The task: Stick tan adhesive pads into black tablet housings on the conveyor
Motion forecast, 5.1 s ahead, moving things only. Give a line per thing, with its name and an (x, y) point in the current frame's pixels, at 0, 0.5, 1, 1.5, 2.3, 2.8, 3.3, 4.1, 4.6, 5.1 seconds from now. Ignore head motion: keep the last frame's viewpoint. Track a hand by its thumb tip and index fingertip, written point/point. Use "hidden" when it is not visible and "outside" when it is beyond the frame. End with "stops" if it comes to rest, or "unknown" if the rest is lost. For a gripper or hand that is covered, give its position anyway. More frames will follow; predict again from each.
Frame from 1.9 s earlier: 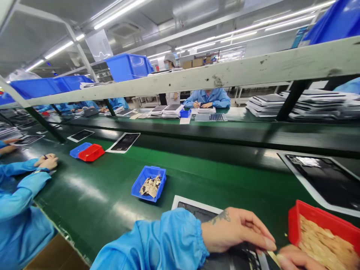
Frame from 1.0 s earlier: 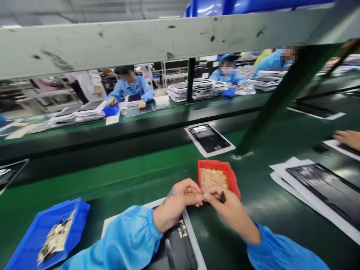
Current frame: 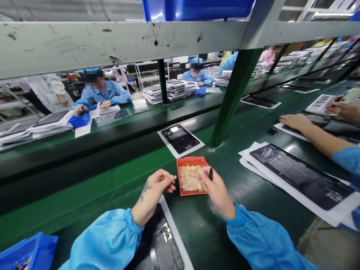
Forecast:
black tweezers: (210, 175) (210, 177) (203, 183) (202, 183) (202, 188) (200, 190) (204, 184) (200, 186) (119, 258) (122, 268)
small tan adhesive pad with wire: (174, 178) (184, 176) (186, 184) (183, 182) (184, 190) (184, 192) (175, 187) (126, 234) (103, 251) (98, 254)
left hand: (175, 176)/(172, 181) (184, 178)/(186, 173) (184, 183)/(183, 187) (182, 180)/(182, 185) (183, 188)/(185, 192) (180, 191)/(183, 195) (171, 187)/(173, 190) (123, 232)/(131, 225) (97, 248)/(112, 239) (92, 252)/(107, 242)
right hand: (199, 170)/(201, 178) (198, 171)/(200, 179) (190, 180)/(193, 187) (189, 181)/(187, 183) (186, 187)/(186, 198) (189, 193)/(189, 198) (194, 184)/(195, 191) (192, 176)/(189, 185) (116, 265)/(101, 264) outside

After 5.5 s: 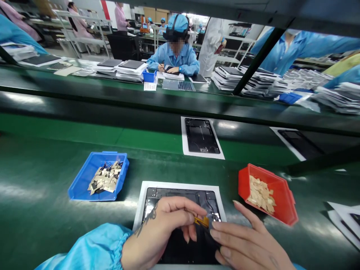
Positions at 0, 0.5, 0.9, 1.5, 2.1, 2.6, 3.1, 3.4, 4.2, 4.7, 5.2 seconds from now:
black tweezers: (222, 251) (261, 224) (189, 178) (181, 174) (178, 177) (179, 179) (178, 179) (177, 179) (177, 179) (175, 180) (174, 182)
small tan adhesive pad with wire: (201, 221) (220, 227) (177, 190) (166, 184) (162, 188) (161, 191) stops
left hand: (196, 215)/(206, 214) (177, 247)/(187, 232) (154, 194)/(157, 191) (150, 203)/(162, 194) (155, 202)/(161, 198) (155, 203)/(163, 196) (155, 201)/(162, 197) (155, 202)/(161, 197) (156, 200)/(160, 189) stops
right hand: (220, 257)/(215, 251) (242, 223)/(241, 221) (184, 176)/(186, 180) (175, 172)/(180, 173) (170, 176)/(174, 178) (170, 180)/(173, 181) (169, 181)/(172, 183) (168, 181)/(171, 182) (168, 181)/(170, 183) (167, 181)/(170, 182) (165, 183)/(169, 186)

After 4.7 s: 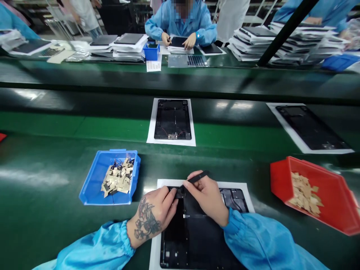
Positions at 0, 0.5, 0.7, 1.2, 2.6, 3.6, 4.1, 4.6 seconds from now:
black tweezers: (195, 179) (194, 182) (206, 175) (197, 184) (200, 185) (205, 182) (200, 188) (193, 215)
left hand: (176, 200)/(177, 190) (175, 200)/(177, 190) (175, 200)/(177, 190) (177, 202)/(177, 190) (177, 203)/(176, 190) (182, 207)/(184, 189) (178, 206)/(184, 193) (178, 206)/(180, 197)
right hand: (185, 181)/(188, 181) (183, 184)/(188, 186) (194, 177)/(198, 179) (187, 185)/(191, 186) (191, 184)/(191, 186) (194, 181)/(195, 181) (188, 188)/(190, 188) (187, 204)/(180, 205)

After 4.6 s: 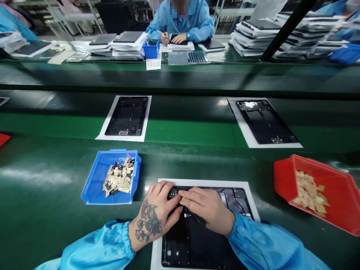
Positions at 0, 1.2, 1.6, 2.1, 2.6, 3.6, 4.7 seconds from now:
black tweezers: (194, 214) outside (194, 257) (186, 231) (185, 234) (186, 236) hidden
small tan adhesive pad with wire: hidden hidden hidden hidden hidden (115, 166) (181, 212)
black tablet housing on white sheet: (204, 228) (193, 208) (182, 169) (164, 114) (155, 113) stops
black tablet housing on white sheet: (264, 121) (264, 121) (264, 121) (264, 121) (264, 121) (264, 121) (218, 120)
left hand: (179, 205)/(181, 197) (187, 184)/(185, 183) (187, 148)/(186, 150) (163, 105)/(163, 96) (121, 177)/(118, 177) (110, 164)/(113, 164) (172, 212)/(178, 216)
right hand: (188, 203)/(181, 205) outside unknown

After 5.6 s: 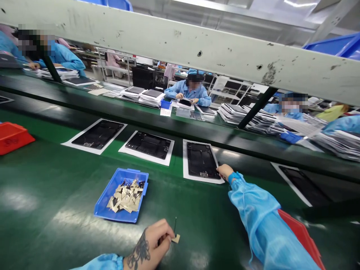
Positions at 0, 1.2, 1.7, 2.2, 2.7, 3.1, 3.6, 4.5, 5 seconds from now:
black tweezers: hidden hidden hidden (226, 238) (243, 243) outside outside outside outside
small tan adhesive pad with wire: (175, 238) (180, 255) (175, 250) (198, 253) (222, 256) (243, 259) (288, 261) (283, 237) (302, 257)
black tablet housing on white sheet: (202, 160) outside outside outside outside outside stops
left hand: (169, 236)/(172, 244) (177, 249)/(179, 256) (172, 247)/(166, 249) unknown
right hand: (213, 168)/(216, 169) outside (229, 232)/(220, 231) (227, 236)/(222, 240) (236, 237)/(228, 231) outside (289, 259)/(286, 266) (331, 260)/(324, 269) (319, 261)/(312, 269)

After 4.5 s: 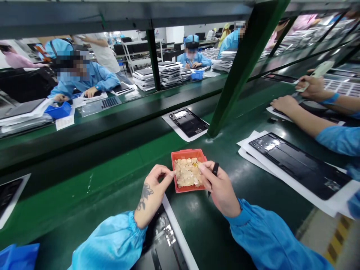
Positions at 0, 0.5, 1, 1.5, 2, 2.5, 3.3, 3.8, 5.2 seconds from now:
black tweezers: (214, 175) (206, 179) (203, 181) (200, 186) (200, 187) (199, 189) (202, 178) (207, 172) outside
small tan adhesive pad with wire: (175, 173) (185, 179) (183, 182) (181, 183) (181, 187) (181, 189) (160, 202) (125, 227) outside
left hand: (174, 172)/(173, 176) (180, 176)/(183, 179) (180, 181)/(180, 187) (180, 183)/(182, 186) (180, 185)/(183, 189) (177, 187)/(179, 191) (156, 198)/(158, 195) (114, 226)/(119, 200) outside/(79, 242)
right hand: (200, 166)/(202, 173) (190, 175)/(194, 182) (188, 178)/(189, 181) (185, 182)/(183, 189) (185, 184)/(185, 195) (189, 187)/(189, 194) (201, 177)/(197, 178) (200, 167)/(196, 165) outside

